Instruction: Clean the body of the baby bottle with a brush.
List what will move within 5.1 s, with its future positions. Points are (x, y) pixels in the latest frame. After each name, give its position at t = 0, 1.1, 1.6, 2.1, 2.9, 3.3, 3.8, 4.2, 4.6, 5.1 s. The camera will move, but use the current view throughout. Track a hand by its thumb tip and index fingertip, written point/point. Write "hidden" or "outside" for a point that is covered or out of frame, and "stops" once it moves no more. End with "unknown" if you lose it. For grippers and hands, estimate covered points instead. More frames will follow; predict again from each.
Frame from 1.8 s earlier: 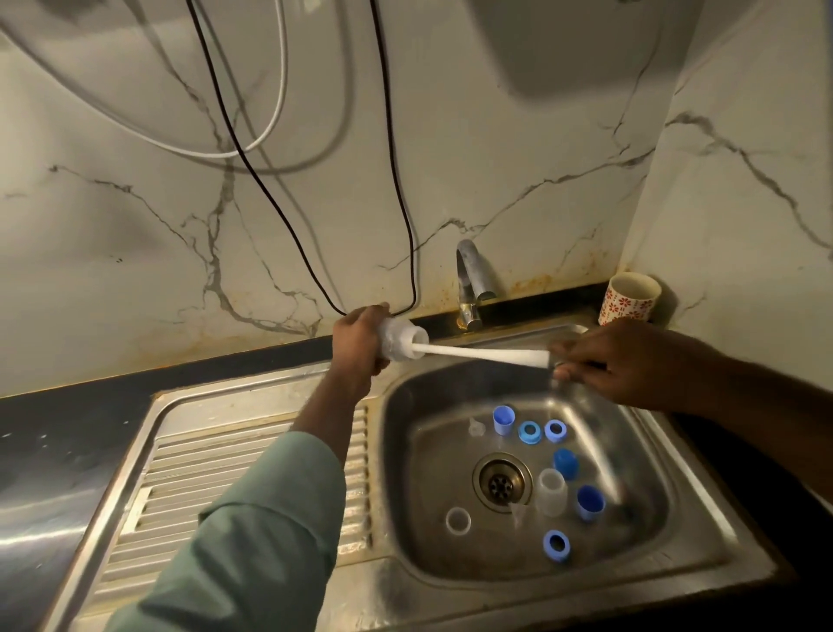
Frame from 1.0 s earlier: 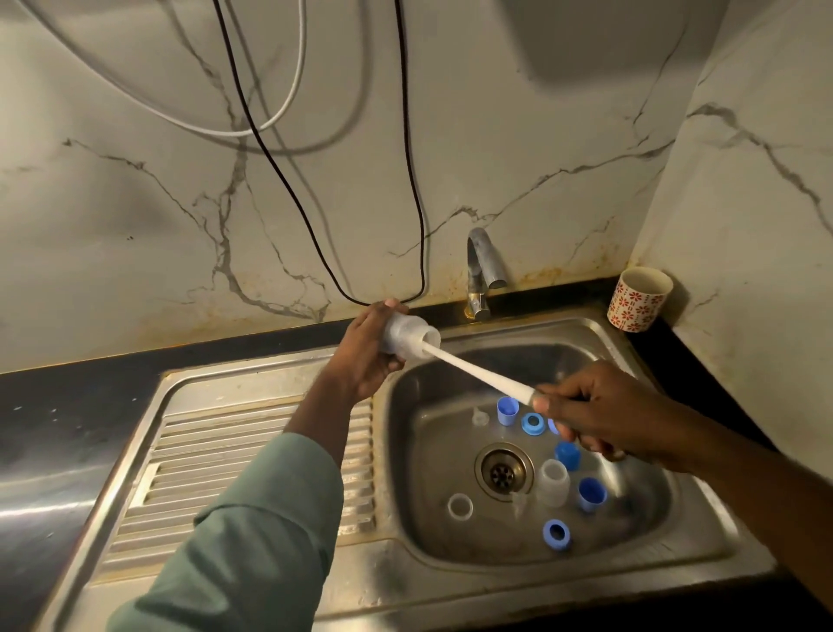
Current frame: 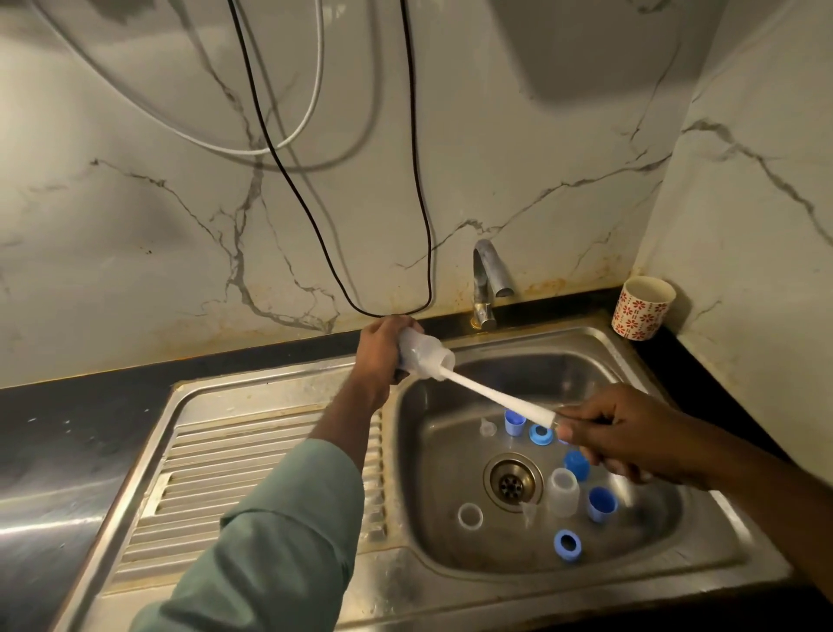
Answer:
translucent baby bottle with cartoon print: (422, 352) (419, 334) (414, 333) (409, 317) (385, 327) (409, 325) (408, 346) (401, 331) (389, 340) (402, 362)
white and grey bottle brush: (536, 413) (531, 389) (533, 397) (518, 403) (508, 410) (529, 381) (535, 391) (506, 403) (534, 378) (541, 354)
left hand: (404, 317)/(416, 326) (409, 303)/(396, 321) (372, 297)/(420, 320) (360, 296)/(387, 312) (365, 279)/(404, 280) (355, 287)/(400, 309) (396, 307)/(405, 311) (387, 295)/(386, 293) (376, 305)/(385, 313) (401, 331)/(392, 331)
right hand: (553, 428)/(562, 448) (541, 393)/(548, 412) (548, 417)/(557, 425) (533, 415)/(533, 438) (528, 415)/(521, 443) (541, 402)/(553, 420) (544, 393)/(560, 418) (512, 415)/(524, 444) (558, 398)/(554, 406) (563, 368)/(549, 341)

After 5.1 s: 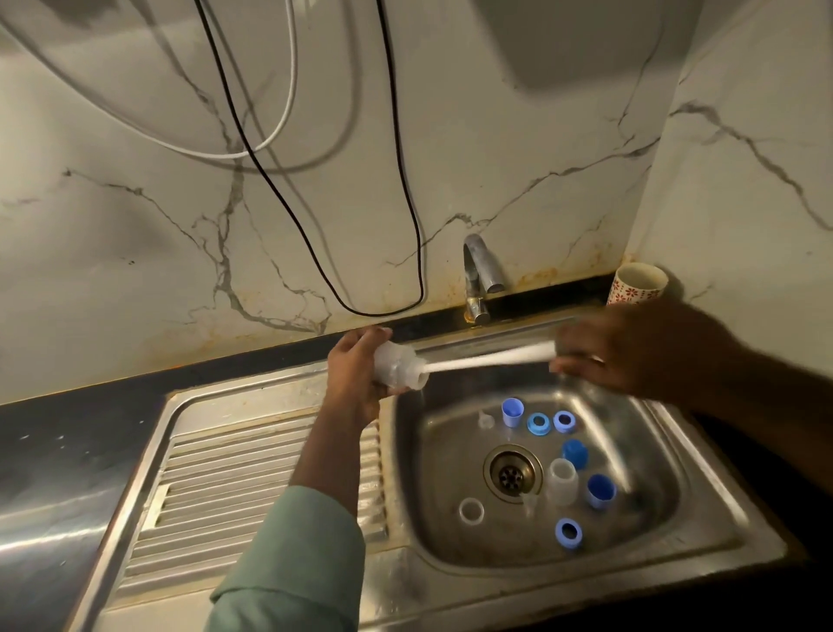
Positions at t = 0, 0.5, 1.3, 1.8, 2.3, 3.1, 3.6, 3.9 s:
translucent baby bottle with cartoon print: (396, 365) (383, 364) (397, 366) (364, 356) (377, 338) (390, 339) (399, 340) (387, 330)
white and grey bottle brush: (534, 353) (524, 285) (496, 236) (494, 424) (508, 381) (524, 376) (540, 387) (538, 386)
left hand: (393, 333)/(384, 333) (374, 350)/(404, 354) (388, 341)/(402, 349) (340, 336)/(340, 333) (357, 283)/(385, 325) (396, 293)/(391, 319) (384, 301)/(392, 323) (367, 295)/(401, 299)
right hand: (557, 367)/(541, 339) (542, 278)/(556, 272) (521, 205)/(509, 179) (512, 418)/(519, 474) (529, 383)/(546, 393) (542, 384)/(568, 390) (555, 394)/(572, 405) (559, 396)/(570, 413)

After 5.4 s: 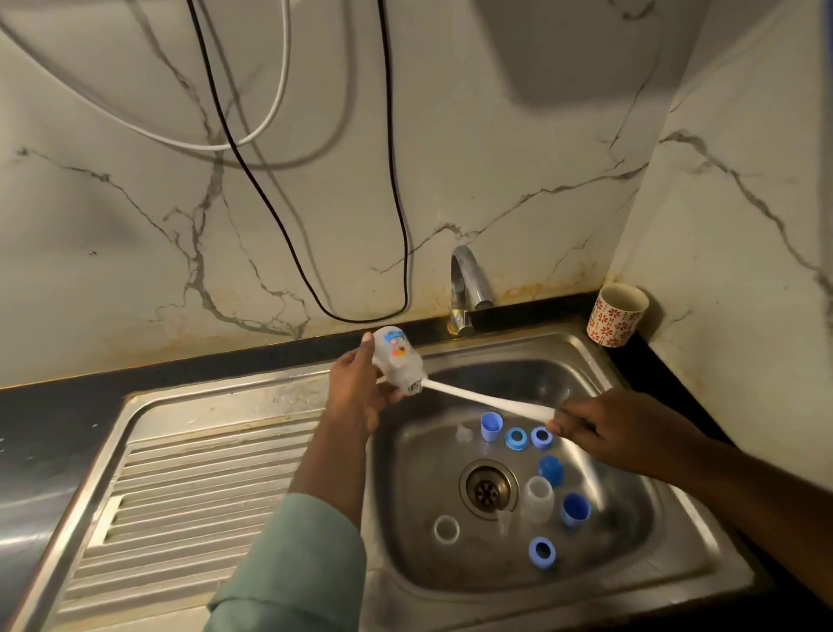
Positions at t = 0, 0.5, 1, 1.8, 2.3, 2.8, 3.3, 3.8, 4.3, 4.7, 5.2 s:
translucent baby bottle with cartoon print: (397, 360) (393, 343) (368, 356) (344, 370) (341, 386) (358, 394) (368, 390) (370, 392) (369, 386) (366, 380) (355, 374)
white and grey bottle brush: (534, 410) (531, 411) (519, 378) (498, 402) (486, 401) (511, 400) (519, 404) (518, 406) (518, 402) (516, 397) (511, 408)
left hand: (371, 327)/(380, 347) (373, 316)/(374, 335) (371, 326)/(365, 348) (350, 343)/(322, 353) (349, 361)/(317, 366) (363, 368)/(331, 381) (376, 364)/(342, 377) (378, 368)/(334, 378) (379, 362)/(335, 360) (381, 359)/(340, 350) (353, 349)/(334, 367)
right hand: (551, 420)/(571, 435) (539, 416)/(551, 442) (540, 395)/(552, 384) (516, 433)/(515, 389) (493, 403)/(500, 391) (522, 403)/(536, 404) (533, 431)/(529, 402) (535, 431)/(530, 397) (533, 431)/(521, 389) (523, 397)/(553, 412) (518, 401)/(537, 421)

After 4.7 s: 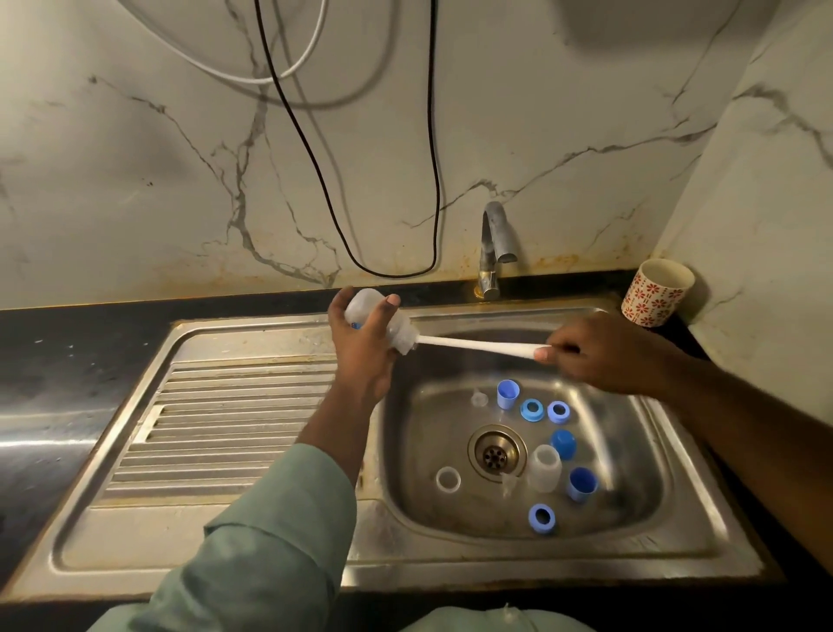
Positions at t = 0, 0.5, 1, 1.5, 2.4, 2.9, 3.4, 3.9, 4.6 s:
translucent baby bottle with cartoon print: (381, 321) (373, 316) (379, 313) (401, 327) (407, 345) (405, 341) (433, 341) stops
white and grey bottle brush: (527, 351) (521, 361) (527, 356) (543, 356) (556, 326) (559, 343) (496, 373) (510, 381) (513, 394)
left hand: (397, 300)/(359, 290) (372, 289)/(354, 308) (378, 287)/(357, 302) (408, 308)/(390, 302) (414, 370)/(413, 328) (419, 364)/(404, 325) (447, 363)/(423, 317) (441, 362)/(417, 323) (448, 348)/(413, 324)
right hand: (533, 350)/(563, 369) (528, 353)/(545, 377) (535, 356)/(549, 374) (544, 355)/(558, 370) (585, 325)/(579, 315) (559, 348)/(568, 349) (503, 386)/(490, 346) (521, 388)/(505, 351) (521, 400)/(503, 378)

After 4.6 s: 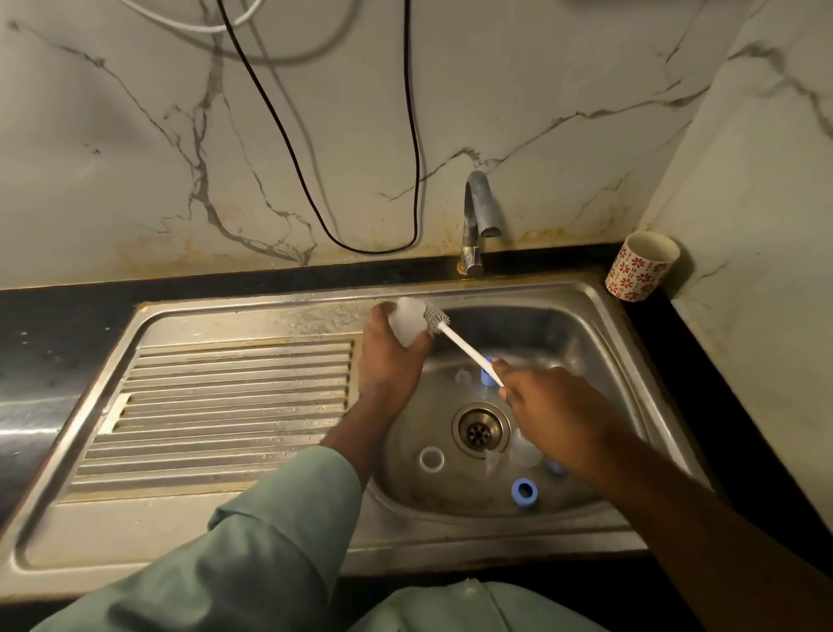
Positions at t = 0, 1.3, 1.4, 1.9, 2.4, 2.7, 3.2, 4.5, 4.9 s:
white and grey bottle brush: (497, 375) (504, 364) (507, 362) (510, 346) (479, 355) (466, 353) (466, 340) (520, 352) (516, 354)
left hand: (430, 328)/(393, 304) (428, 320)/(393, 300) (434, 332)/(400, 301) (420, 304)/(395, 287) (404, 332)/(386, 288) (399, 334)/(387, 296) (412, 342)/(405, 301) (426, 308)/(410, 281) (428, 315)/(397, 280)
right hand: (505, 382)/(487, 358) (510, 377)/(492, 351) (509, 370)/(494, 333) (527, 374)/(510, 322) (487, 363)/(470, 334) (479, 368)/(462, 333) (484, 359)/(468, 321) (519, 350)/(502, 325) (513, 352)/(499, 341)

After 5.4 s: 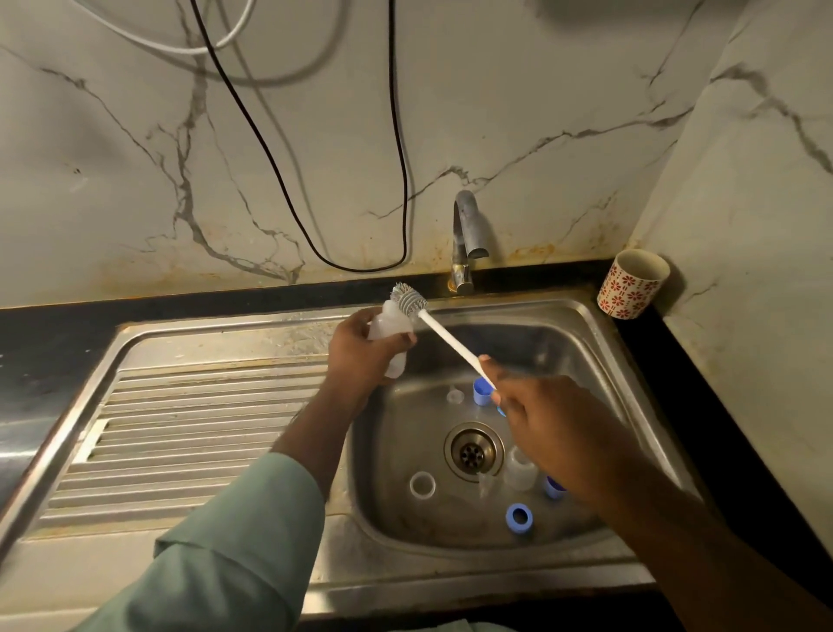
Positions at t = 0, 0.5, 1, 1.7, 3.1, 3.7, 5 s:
translucent baby bottle with cartoon print: (392, 337) (382, 337) (371, 324) (356, 310) (364, 313) (382, 323) (352, 323)
white and grey bottle brush: (488, 375) (479, 374) (457, 388) (449, 391) (441, 388) (438, 371) (441, 398)
left hand: (416, 335)/(382, 311) (410, 334)/(374, 310) (349, 315)/(362, 313) (359, 286)/(343, 304) (346, 290)/(350, 305) (355, 301)/(368, 312) (335, 301)/(351, 310)
right hand: (490, 389)/(472, 348) (489, 386)/(469, 342) (463, 400)/(447, 391) (451, 404)/(436, 363) (432, 406)/(428, 358) (437, 384)/(431, 341) (439, 412)/(423, 374)

